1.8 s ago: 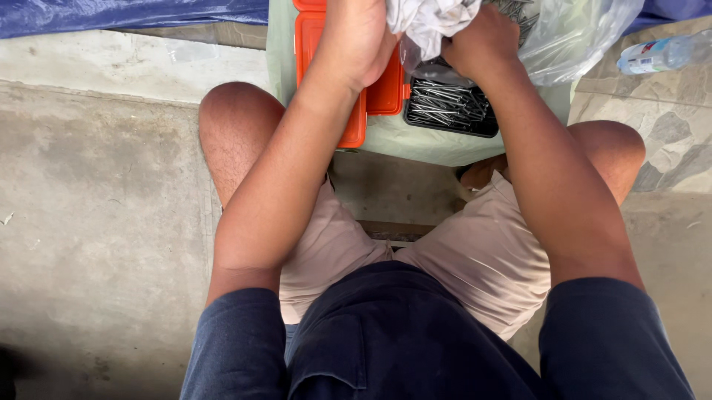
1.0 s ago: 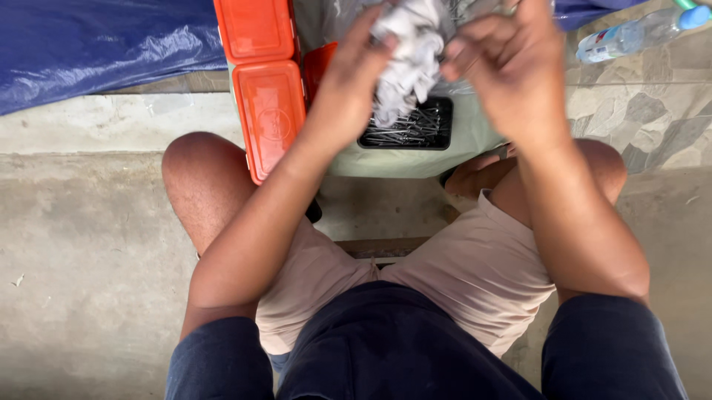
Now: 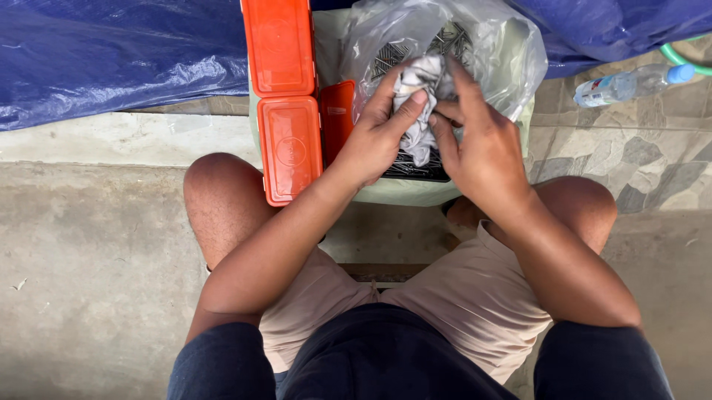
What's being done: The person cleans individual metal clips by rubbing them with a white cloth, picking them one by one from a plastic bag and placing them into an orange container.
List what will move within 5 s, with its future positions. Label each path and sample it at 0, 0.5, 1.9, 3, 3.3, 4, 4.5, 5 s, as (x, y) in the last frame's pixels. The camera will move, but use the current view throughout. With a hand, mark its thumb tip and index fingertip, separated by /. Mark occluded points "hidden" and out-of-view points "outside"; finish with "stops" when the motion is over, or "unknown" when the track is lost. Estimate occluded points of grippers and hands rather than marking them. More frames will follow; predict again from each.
crumpled white cloth: (418, 102) (422, 106) (417, 101) (338, 47) (346, 53) (408, 108) (410, 100) (405, 98)
thin metal nail: (436, 94) (450, 97) (454, 97) hidden hidden hidden hidden hidden
thin metal nail: hidden hidden hidden hidden hidden (417, 79) (422, 91) (425, 102)
left hand: (422, 94)/(428, 65) (428, 98)/(434, 78) (418, 86)/(426, 69) (313, 27)/(327, 15) (312, 27)/(331, 15) (397, 100)/(411, 73) (426, 87)/(419, 75) (412, 75)/(409, 65)
right hand: (438, 115)/(453, 57) (450, 99)/(464, 80) (465, 96)/(467, 110) (413, 79)/(417, 70) (409, 86)/(415, 83) (430, 113)/(432, 105) (433, 107)/(434, 100) (436, 109)/(440, 106)

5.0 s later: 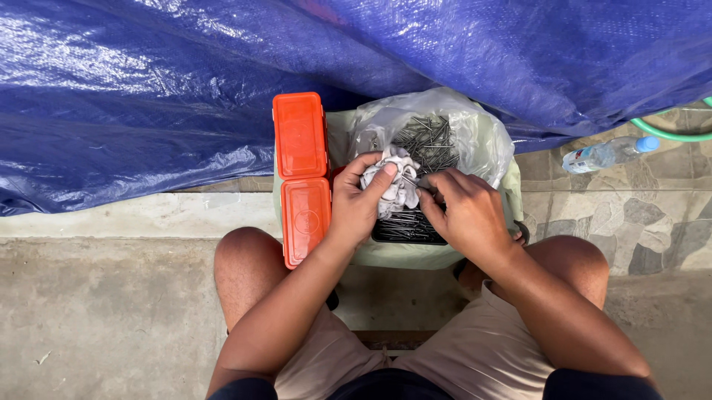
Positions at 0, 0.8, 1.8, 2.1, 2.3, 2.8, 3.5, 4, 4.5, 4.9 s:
crumpled white cloth: (396, 181) (412, 205) (366, 166) (364, 164) (360, 163) (351, 162) (404, 185) (370, 161) (404, 185) (418, 216)
thin metal nail: hidden hidden hidden hidden hidden hidden hidden (428, 168) (396, 153) (435, 177)
left hand: (400, 165)/(397, 158) (423, 204)/(421, 193) (348, 146)/(357, 139) (345, 144)/(354, 136) (339, 142)/(348, 137) (333, 141)/(342, 136) (408, 179)/(400, 159) (361, 147)/(363, 142) (402, 169)/(402, 158) (427, 195)/(425, 192)
right hand: (422, 189)/(425, 186) (452, 179)/(459, 177) (419, 220)/(418, 208) (437, 164)/(435, 156) (425, 156)/(419, 153) (417, 153)/(411, 142) (434, 172)/(434, 170) (440, 190)/(439, 187) (413, 208)/(407, 183) (431, 178)/(433, 170)

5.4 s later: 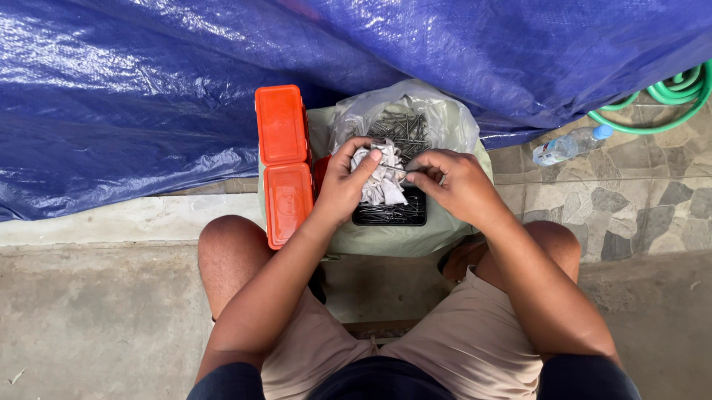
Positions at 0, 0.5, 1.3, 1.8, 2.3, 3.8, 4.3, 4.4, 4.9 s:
crumpled white cloth: (382, 173) (356, 154) (331, 141) (327, 145) (363, 149) (390, 176) (386, 168) (387, 170) (357, 152)
thin metal nail: hidden hidden hidden hidden (410, 118) (430, 152) (405, 165) (407, 166) (410, 199)
left hand: (376, 154)/(379, 145) (344, 134)/(352, 127) (311, 118)/(318, 112) (309, 122)/(318, 116) (348, 137)/(355, 124) (383, 161)/(392, 156) (384, 158)/(382, 140) (384, 159)/(383, 140) (337, 141)/(341, 122)
right hand: (410, 177)/(410, 169) (413, 182)/(414, 177) (421, 129)/(421, 124) (411, 141)/(411, 138) (420, 138)/(420, 137) (441, 140)/(443, 144) (423, 167)/(426, 176) (424, 165)/(426, 183) (420, 194)/(422, 192)

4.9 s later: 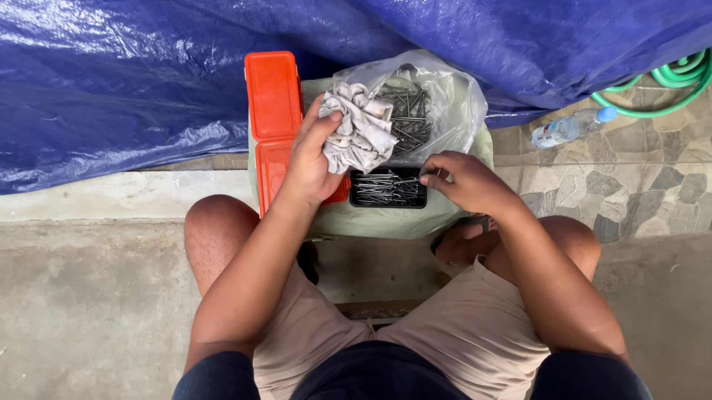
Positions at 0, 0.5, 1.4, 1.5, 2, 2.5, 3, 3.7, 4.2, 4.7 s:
crumpled white cloth: (358, 128) (367, 132) (350, 117) (350, 116) (382, 144) (384, 154) (382, 149) (393, 154) (353, 118) (354, 123)
thin metal nail: hidden hidden hidden hidden hidden (381, 124) (373, 120) (405, 139) (410, 134) (388, 179)
left hand: (336, 115)/(340, 94) (354, 121)/(351, 98) (329, 107)/(335, 87) (331, 107)/(336, 86) (384, 126)/(385, 108) (393, 135)/(388, 121) (391, 139)/(389, 127) (385, 151)/(388, 121) (349, 109)/(349, 89) (346, 119)/(341, 99)
right hand: (422, 175)/(424, 173) (423, 142)/(422, 133) (418, 125)/(418, 121) (421, 123)/(422, 114) (403, 138)/(401, 136) (403, 141)/(407, 142) (403, 139)/(403, 135) (421, 138)/(424, 132) (429, 149)/(424, 139) (398, 183)/(396, 172)

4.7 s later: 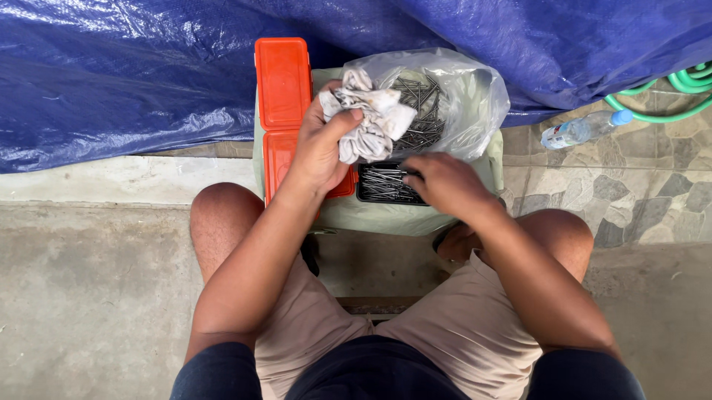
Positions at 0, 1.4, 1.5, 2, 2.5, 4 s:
crumpled white cloth: (366, 117) (355, 118) (354, 118) (356, 118) (352, 118) (394, 160)
left hand: (359, 112)/(354, 91) (356, 111)/(351, 90) (355, 111)/(351, 90) (355, 111)/(352, 89) (347, 103)/(349, 83) (404, 153)/(406, 128)
right hand: (407, 179)/(405, 168) (429, 103)/(434, 98) (436, 109)/(435, 106) (427, 118)/(424, 110) (407, 121)/(410, 112) (428, 141)/(417, 145)

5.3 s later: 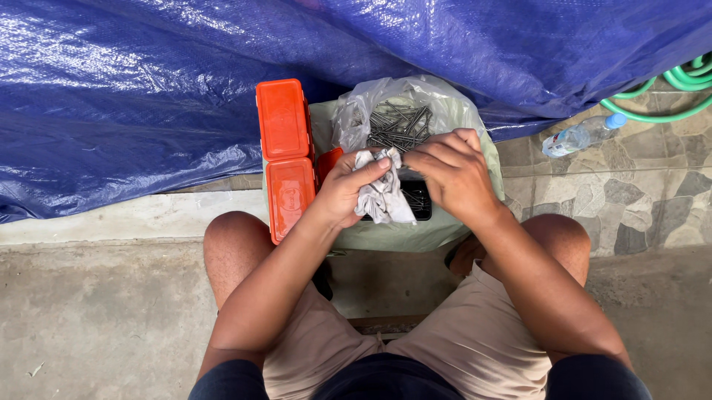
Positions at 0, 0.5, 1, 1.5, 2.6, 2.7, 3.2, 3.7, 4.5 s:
crumpled white cloth: (382, 187) (383, 185) (385, 182) (392, 176) (390, 164) (389, 159) (371, 156) (331, 131) (326, 129)
thin metal nail: (400, 167) (400, 165) (403, 165) hidden hidden (411, 150) (395, 162) hidden hidden
left hand: (388, 165)/(393, 157) (387, 162)/(391, 154) (388, 158)/(392, 152) (396, 161)/(395, 143) (382, 161)/(388, 147) (385, 161)/(389, 144) (382, 148)/(371, 130) (331, 121)/(320, 107) (311, 114)/(317, 106)
right hand: (411, 160)/(403, 162) (416, 154)/(403, 157) (412, 159)/(402, 160) (410, 162)/(418, 152) (448, 132)/(454, 134) (422, 152)/(430, 148) (406, 171)/(403, 161) (411, 170)/(407, 165) (396, 139)/(398, 126)

